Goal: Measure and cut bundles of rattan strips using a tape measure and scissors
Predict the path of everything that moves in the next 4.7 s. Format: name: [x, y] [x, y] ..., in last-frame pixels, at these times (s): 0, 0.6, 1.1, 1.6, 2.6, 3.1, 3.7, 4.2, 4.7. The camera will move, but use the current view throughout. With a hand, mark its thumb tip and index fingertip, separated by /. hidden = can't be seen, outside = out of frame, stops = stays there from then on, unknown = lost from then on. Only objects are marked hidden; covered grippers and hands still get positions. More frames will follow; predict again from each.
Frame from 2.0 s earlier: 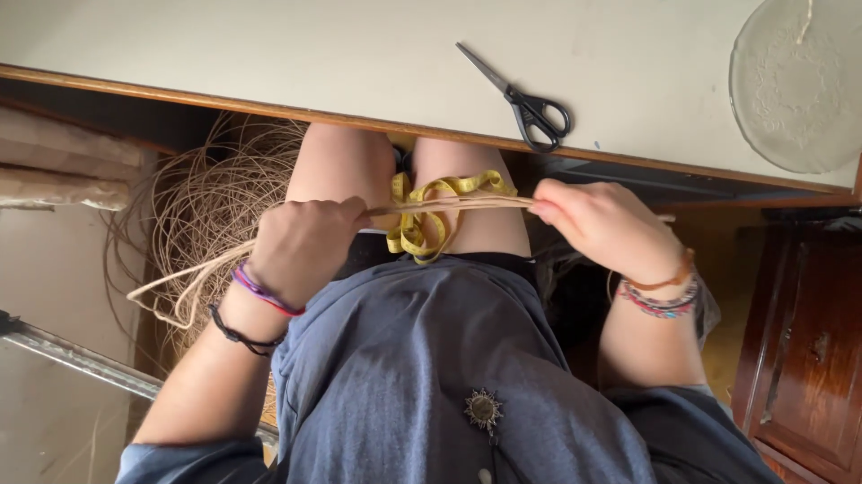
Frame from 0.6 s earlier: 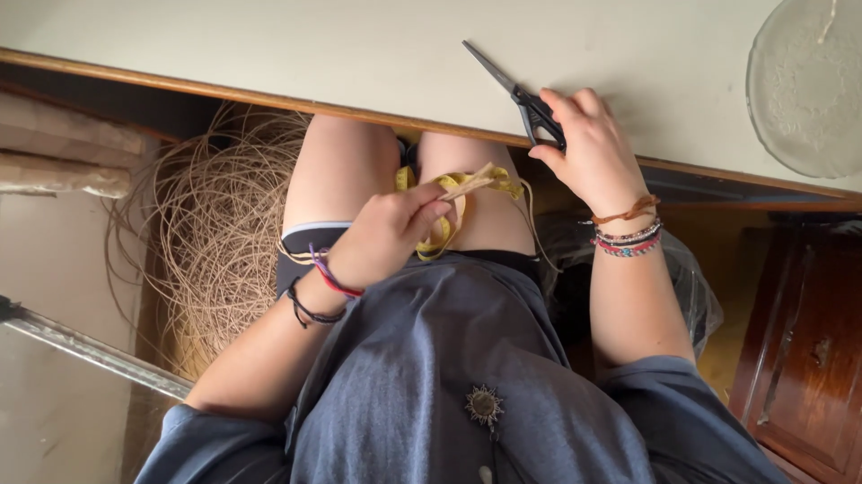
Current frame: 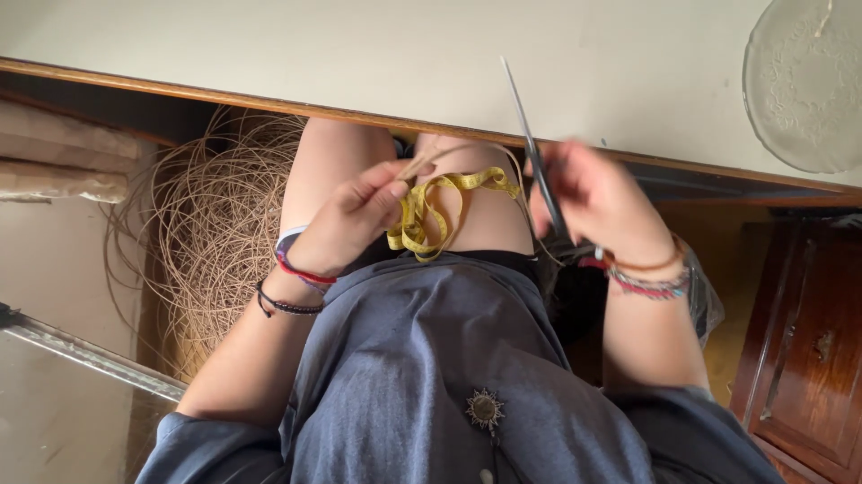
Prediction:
black-handled scissors: [533, 159] [486, 202] [508, 192] [532, 92] [525, 94] stops
bundle of rattan strips: [407, 173] [440, 199] [452, 197] [455, 180] hidden hidden hidden hidden hidden
long rattan strip: hidden hidden hidden [542, 246] [464, 200] [478, 195] [469, 206] [534, 184] [476, 201]
left hand: [404, 184]/[428, 170] [429, 213]/[450, 220] [445, 207]/[449, 227] [442, 196]/[456, 215] [420, 227]/[420, 219] [430, 189]/[420, 187] [448, 192]/[447, 182] [431, 184]/[440, 175] [484, 262]/[483, 252]
right hand: [531, 208]/[532, 169] [486, 237]/[480, 233] [510, 236]/[504, 212] [554, 120]/[554, 99] [486, 208]/[480, 219] [501, 203]/[493, 216] [485, 212]/[474, 223] [538, 175]/[534, 194] [494, 210]/[482, 224]

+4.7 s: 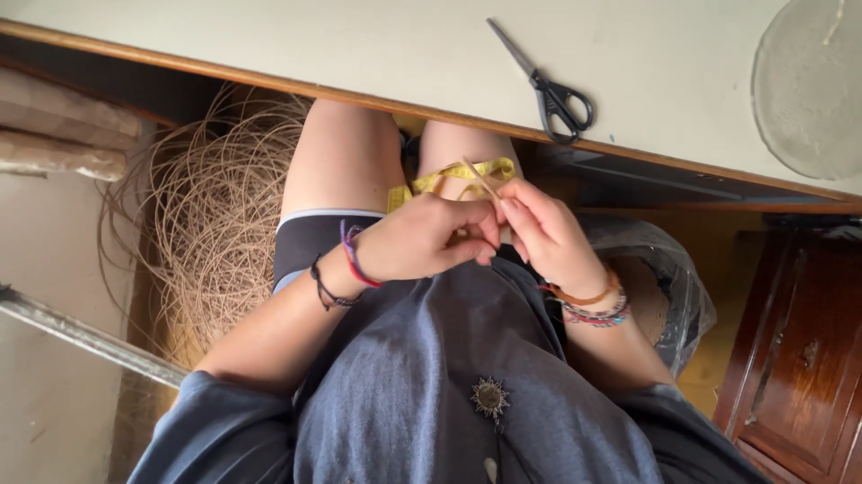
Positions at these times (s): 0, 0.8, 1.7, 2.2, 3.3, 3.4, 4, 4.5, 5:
yellow tape measure: [451, 181] [462, 220] [447, 219] [430, 200] [464, 214] [462, 216] [478, 227] [445, 234] [448, 226]
long rattan strip: [490, 191] [521, 192] [467, 204] [438, 180] [461, 208] [464, 213] [491, 237] [449, 241] [463, 221]
left hand: [494, 253]/[493, 244] [427, 218]/[430, 194] [466, 205]/[465, 193] [350, 134]/[352, 149] [385, 195]/[381, 192] [361, 194]/[361, 192] [489, 244]/[472, 239] [380, 233]/[366, 209] [436, 217]/[415, 212]
right hand: [505, 203]/[491, 217] [535, 201]/[520, 214] [483, 217]/[476, 241] [534, 228]/[515, 232] [582, 238]/[568, 240] [591, 243]/[583, 252] [529, 243]/[522, 254] [550, 246]/[549, 259] [540, 227]/[529, 237]

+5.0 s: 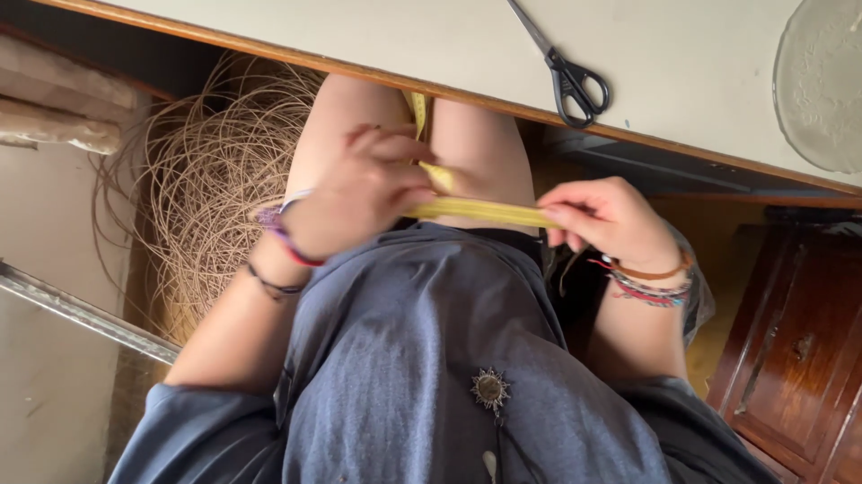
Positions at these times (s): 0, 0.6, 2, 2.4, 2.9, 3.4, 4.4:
yellow tape measure: [465, 207] [485, 222] [435, 175] [446, 161] stops
long rattan strip: [471, 203] [481, 215] [382, 218] [511, 203] [461, 158] [379, 210] [441, 169]
left hand: [442, 198]/[420, 192] [485, 221]/[471, 203] [498, 215]/[487, 216] [507, 217]/[505, 211] [425, 109]/[427, 109] [530, 234]/[543, 157] [364, 169]/[354, 175]
right hand: [549, 211]/[536, 220] [498, 220]/[495, 227] [505, 221]/[504, 219] [516, 214]/[507, 214] [501, 198]/[488, 197] [525, 217]/[516, 216] [588, 195]/[578, 206]

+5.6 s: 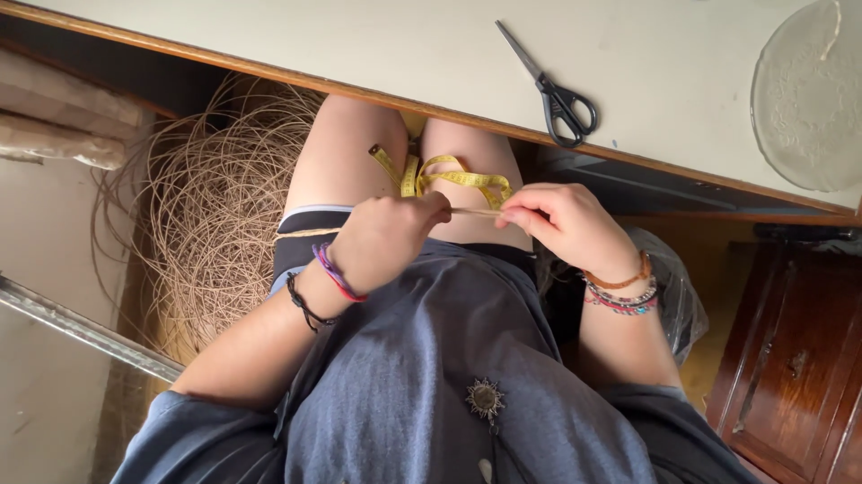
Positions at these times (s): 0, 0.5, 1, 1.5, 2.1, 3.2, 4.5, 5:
yellow tape measure: [442, 176] [442, 176] [442, 176] [440, 179] [463, 176] [459, 195] [468, 199] [490, 200]
long rattan strip: [465, 211] [457, 204] [426, 154] [408, 144] [409, 159] [412, 177] [429, 181] [486, 230]
left hand: [445, 217]/[436, 215] [423, 205]/[422, 207] [373, 154]/[367, 140] [377, 167]/[382, 160] [484, 205]/[477, 194] [378, 155]/[375, 163] [325, 141]/[321, 144] [488, 225]/[476, 211]
right hand: [503, 211]/[498, 218] [517, 204]/[508, 207] [514, 180]/[507, 182] [503, 183]/[495, 181] [492, 190]/[483, 180] [548, 226]/[536, 216] [586, 238]/[573, 249] [502, 236]/[502, 253]

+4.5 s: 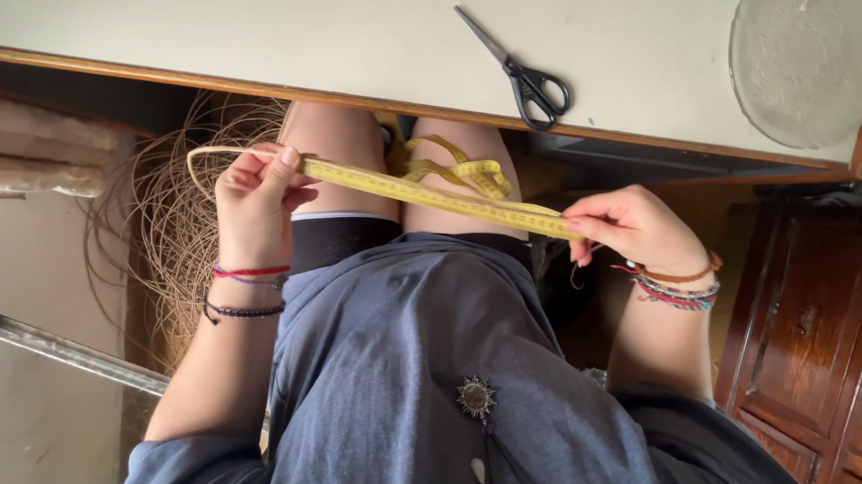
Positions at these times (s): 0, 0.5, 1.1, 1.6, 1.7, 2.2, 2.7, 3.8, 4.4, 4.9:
black-handled scissors: [516, 71] [516, 71] [516, 71] [516, 71] [516, 71] [516, 71] [516, 71] [518, 72] [498, 221] [471, 194]
yellow tape measure: [444, 196] [461, 198] [456, 222] [448, 216] [447, 215] [445, 215] [459, 211] [451, 194] stops
long rattan strip: [404, 181] [466, 226] [458, 223] [448, 217] [443, 214] [438, 214] [440, 219] [435, 201] [424, 157] [443, 180]
left hand: [293, 151]/[290, 154] [467, 221]/[455, 208] [449, 227]/[435, 226] [401, 219]/[389, 215] [394, 216]/[386, 211] [380, 214]/[373, 211] [452, 225]/[440, 211] [435, 204]/[438, 203] [414, 160]/[423, 158] [442, 186]/[447, 187]
right hand: [570, 224]/[559, 236] [484, 231]/[485, 248] [496, 225]/[487, 236] [522, 219]/[508, 224] [525, 220]/[512, 226] [526, 221]/[513, 228] [501, 226]/[492, 232] [540, 118]/[540, 73] [504, 273]/[491, 223] [463, 239]/[468, 222]

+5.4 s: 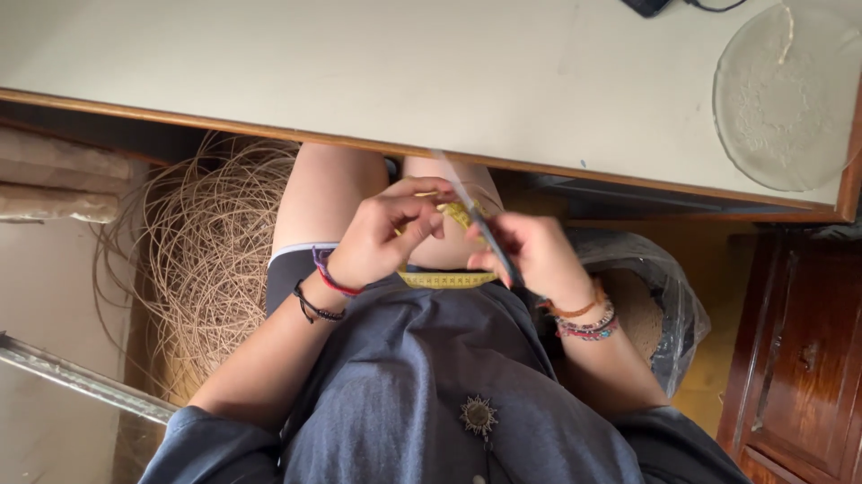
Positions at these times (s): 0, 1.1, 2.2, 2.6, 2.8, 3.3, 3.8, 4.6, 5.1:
black-handled scissors: [478, 222] [480, 129] stops
long rattan strip: [438, 210] [447, 206] [402, 203] [374, 248] [450, 242] [373, 265] [387, 244] [370, 268] [407, 209]
left hand: [440, 217]/[441, 235] [454, 211]/[451, 220] [301, 155]/[318, 174] [515, 283]/[519, 220] [424, 251]/[446, 250] [509, 305]/[508, 237] [347, 246]/[361, 224] [523, 307]/[528, 228] [342, 213]/[335, 232]
right hand: [465, 267]/[469, 238] [504, 206]/[481, 211] [544, 250]/[533, 258] [509, 271]/[519, 280] [559, 260]/[547, 267] [520, 277]/[520, 278] [595, 257]/[584, 267] [519, 281]/[522, 279] [606, 255]/[595, 261]

